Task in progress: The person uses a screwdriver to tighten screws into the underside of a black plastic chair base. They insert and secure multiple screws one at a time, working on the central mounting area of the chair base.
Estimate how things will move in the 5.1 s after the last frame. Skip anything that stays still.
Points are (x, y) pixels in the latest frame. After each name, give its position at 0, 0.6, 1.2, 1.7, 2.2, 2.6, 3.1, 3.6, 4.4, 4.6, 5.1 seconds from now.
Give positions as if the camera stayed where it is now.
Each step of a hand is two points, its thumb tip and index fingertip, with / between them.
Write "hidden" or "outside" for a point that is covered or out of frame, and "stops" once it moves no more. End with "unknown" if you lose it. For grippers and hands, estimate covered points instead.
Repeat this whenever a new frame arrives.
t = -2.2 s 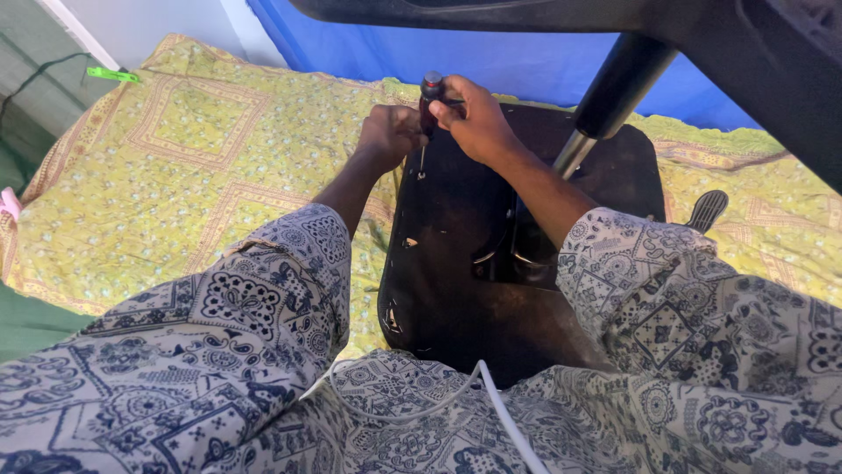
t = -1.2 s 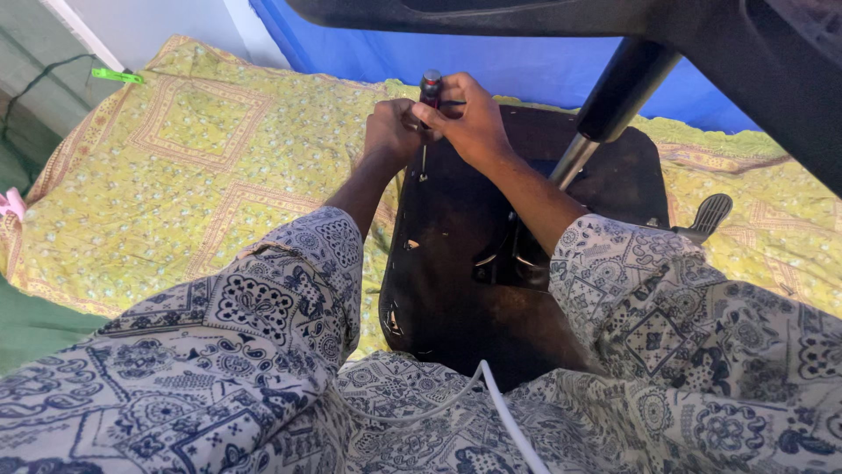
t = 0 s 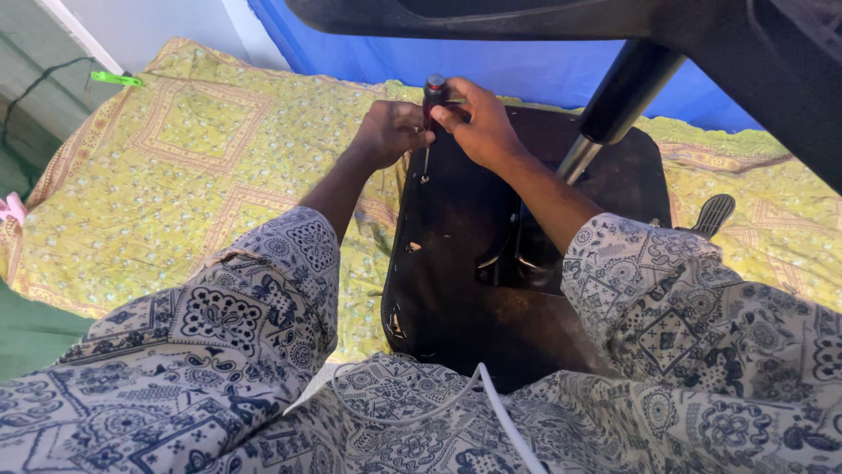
left hand: (429, 140)/(424, 130) (442, 139)/(422, 126) (441, 134)/(427, 123) (437, 136)/(433, 124) (438, 142)/(427, 133) (431, 128)/(431, 123) (437, 133)/(437, 114) (434, 139)/(433, 131) (435, 142)/(422, 128) (427, 137)/(426, 116) (429, 142)/(422, 132)
right hand: (432, 111)/(435, 91) (426, 112)/(435, 96) (424, 106)/(435, 93) (434, 106)/(433, 88) (424, 115)/(429, 101) (422, 106)/(437, 88) (425, 112)/(431, 88) (420, 111)/(441, 92) (416, 120)/(432, 102) (420, 116)/(429, 99) (418, 113)/(432, 104)

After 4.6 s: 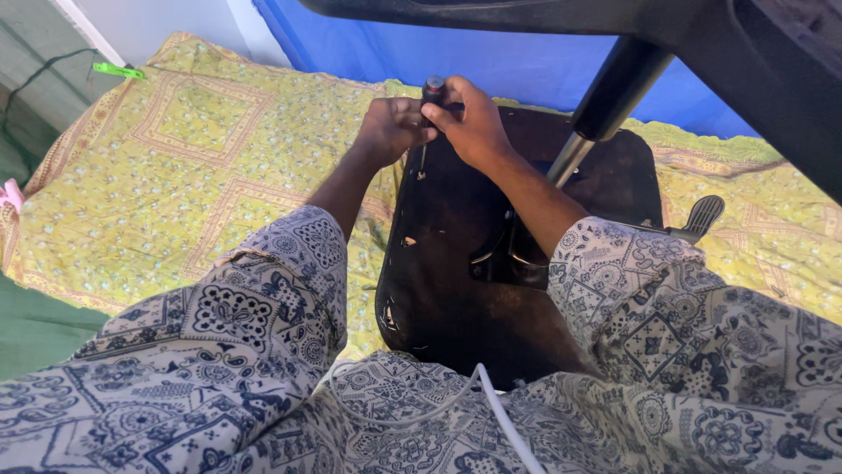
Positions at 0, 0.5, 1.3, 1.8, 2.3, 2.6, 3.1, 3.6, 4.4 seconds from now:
screwdriver with dark red and black handle: (429, 121) (427, 119) (429, 113) (436, 109) (433, 106) (432, 105) (434, 107) stops
left hand: (431, 131)/(430, 109) (432, 135)/(426, 125) (441, 131)/(423, 116) (442, 124)/(435, 115) (440, 123)/(432, 112) (442, 125)/(430, 110) (425, 99)/(427, 108) (439, 130)/(435, 113) (438, 125)/(437, 116)
right hand: (425, 108)/(434, 92) (422, 106)/(437, 97) (429, 103)/(444, 88) (431, 98)/(450, 84) (437, 96)/(444, 68) (426, 97)/(443, 80) (435, 93)/(452, 70) (435, 95)/(440, 72) (431, 98)/(435, 75)

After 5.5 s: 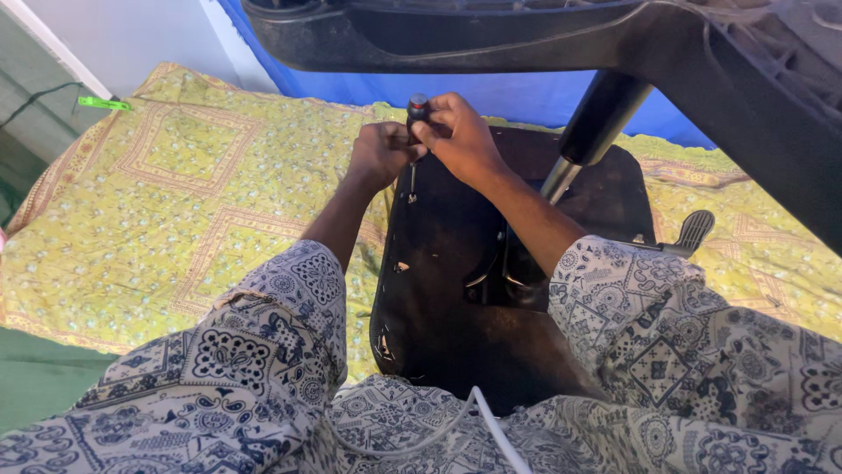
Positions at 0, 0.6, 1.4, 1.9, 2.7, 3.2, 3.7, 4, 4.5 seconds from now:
left hand: (410, 125)/(411, 129) (424, 150)/(426, 139) (424, 145)/(435, 129) (428, 149)/(421, 130) (424, 141)/(423, 127) (419, 141)/(416, 142) (417, 144)/(406, 143) (424, 151)/(413, 143) (416, 137)/(417, 134)

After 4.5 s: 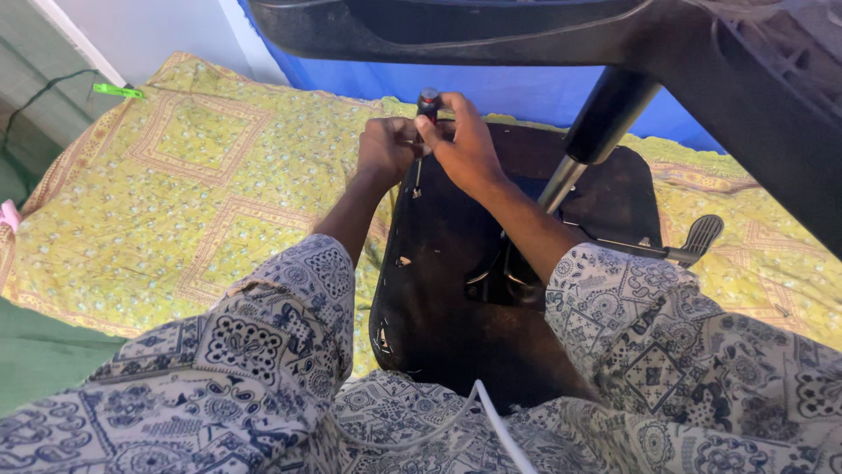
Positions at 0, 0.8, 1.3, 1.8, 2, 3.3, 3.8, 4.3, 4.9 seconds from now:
left hand: (422, 139)/(423, 136) (420, 141)/(418, 136) (430, 145)/(421, 143) (432, 153)/(418, 139) (436, 149)/(425, 135) (421, 149)/(405, 147) (425, 145)/(426, 136) (429, 152)/(418, 137) (434, 153)/(417, 139)

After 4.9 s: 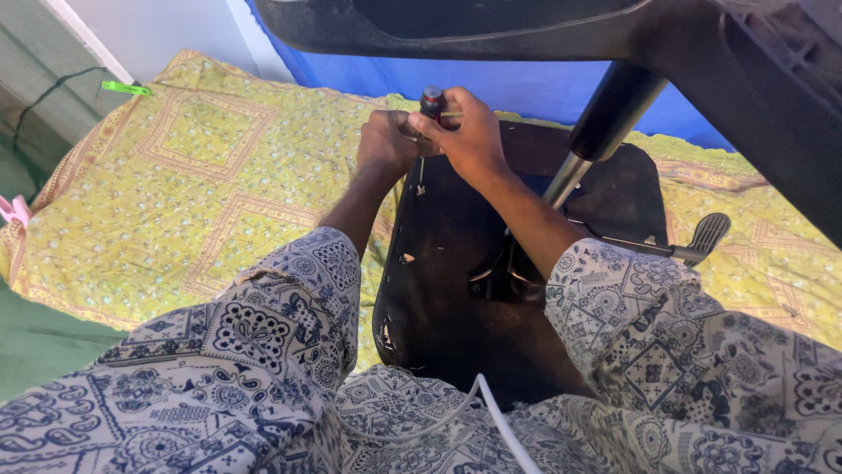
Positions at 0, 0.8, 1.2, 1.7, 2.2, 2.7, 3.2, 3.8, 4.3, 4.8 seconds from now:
left hand: (439, 148)/(422, 135) (433, 143)/(424, 139) (441, 135)/(443, 117) (447, 143)/(430, 121) (431, 140)/(432, 132) (434, 146)/(424, 139) (443, 145)/(425, 131) (438, 148)/(427, 135) (436, 145)/(434, 146) (437, 150)/(424, 146)
right hand: (416, 122)/(433, 105) (429, 117)/(452, 109) (433, 113)/(451, 94) (417, 113)/(438, 90) (429, 114)/(436, 90) (428, 117)/(435, 104) (419, 115)/(430, 100) (418, 124)/(428, 114) (432, 119)/(440, 101) (427, 119)/(430, 105)

